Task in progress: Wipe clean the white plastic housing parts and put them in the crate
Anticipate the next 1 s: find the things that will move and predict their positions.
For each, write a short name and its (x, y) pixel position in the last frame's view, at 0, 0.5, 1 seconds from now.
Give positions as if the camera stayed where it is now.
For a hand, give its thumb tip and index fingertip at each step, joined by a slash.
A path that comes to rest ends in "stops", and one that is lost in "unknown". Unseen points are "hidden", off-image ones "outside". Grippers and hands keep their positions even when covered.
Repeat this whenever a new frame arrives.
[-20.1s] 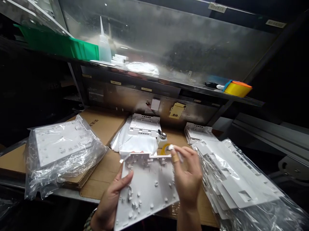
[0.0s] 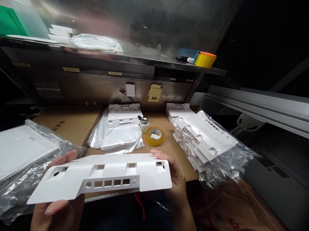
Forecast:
white plastic housing panel: (104, 175) (110, 176) (124, 171)
right hand: (157, 169)/(157, 158) (156, 166)/(156, 156) (158, 163)/(161, 155)

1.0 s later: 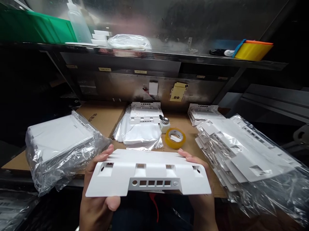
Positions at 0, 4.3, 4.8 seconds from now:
white plastic housing panel: (150, 172) hidden (136, 165)
small white sponge: hidden (168, 174) (143, 184)
right hand: (184, 170)/(187, 162) (163, 172)/(164, 167) (140, 181)/(139, 177)

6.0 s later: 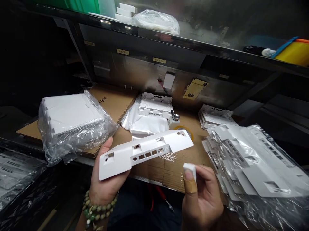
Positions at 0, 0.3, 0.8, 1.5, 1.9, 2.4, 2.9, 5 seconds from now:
white plastic housing panel: (146, 150) (145, 151) (145, 150) (145, 151) (147, 152) (155, 155) (147, 152) hidden
small white sponge: (190, 172) (188, 175) (183, 174) (125, 186) (129, 182) (188, 181) (123, 188) (213, 180)
left hand: (113, 141)/(133, 137) (111, 141)/(125, 137) (110, 141)/(125, 136) (137, 149)/(144, 142) (140, 150)/(148, 141) (130, 143)/(139, 137) (137, 146)/(147, 140) unknown
right hand: (186, 172)/(190, 169) (183, 171)/(187, 169) (176, 172)/(179, 168) (135, 182)/(127, 177) (138, 181)/(130, 176) (182, 179)/(184, 175) (134, 181)/(125, 178) (204, 171)/(207, 172)

